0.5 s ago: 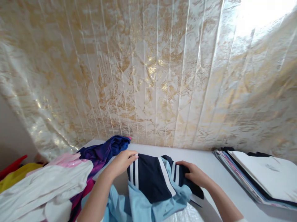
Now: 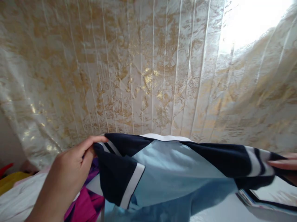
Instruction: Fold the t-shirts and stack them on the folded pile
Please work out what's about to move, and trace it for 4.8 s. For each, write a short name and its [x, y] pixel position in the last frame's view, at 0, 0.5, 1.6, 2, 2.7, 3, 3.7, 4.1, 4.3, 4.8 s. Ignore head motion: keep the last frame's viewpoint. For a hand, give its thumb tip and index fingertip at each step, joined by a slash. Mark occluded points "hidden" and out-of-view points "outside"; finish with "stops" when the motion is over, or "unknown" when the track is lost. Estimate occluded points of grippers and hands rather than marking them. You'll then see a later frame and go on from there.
light blue polo shirt with navy sleeves: [174, 182] [185, 175] [158, 211] [158, 208] [155, 207] [155, 202] [155, 202] [149, 204] [148, 204] [152, 203]
left hand: [93, 146]/[102, 140] [123, 98]/[126, 99] [139, 181]/[142, 172] [141, 209]/[147, 192] [143, 210]/[146, 191] [143, 207]/[146, 189] [137, 199]/[141, 184] [133, 194]/[139, 184] [130, 194]/[136, 184] [115, 199]/[124, 192]

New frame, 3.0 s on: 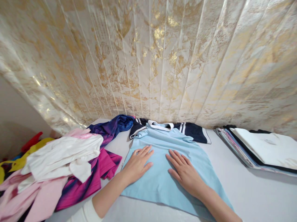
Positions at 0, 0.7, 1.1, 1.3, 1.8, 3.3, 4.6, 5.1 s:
light blue polo shirt with navy sleeves: [162, 162] [162, 162] [157, 163] [157, 163] [160, 162] [165, 169] [163, 169] [163, 167]
left hand: [153, 164]/[155, 152] [148, 159]/[150, 149] [144, 155]/[149, 149] [141, 155]/[146, 149] [129, 158]/[136, 153] [146, 163]/[153, 155] [179, 161]/[180, 156] [178, 151]/[178, 150]
right hand: [167, 171]/[164, 157] [175, 165]/[170, 153] [162, 167]/[159, 155] [163, 167]/[160, 155] [172, 171]/[168, 156] [183, 160]/[181, 148] [193, 159]/[191, 158] [184, 150]/[182, 148]

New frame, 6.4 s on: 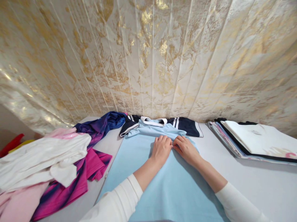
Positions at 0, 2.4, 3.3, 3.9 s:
left hand: [173, 147]/[172, 145] [192, 210]/[192, 203] outside outside/[192, 219]
right hand: [174, 146]/[174, 148] [173, 156]/[171, 154] [179, 147]/[178, 149] [179, 147]/[178, 149]

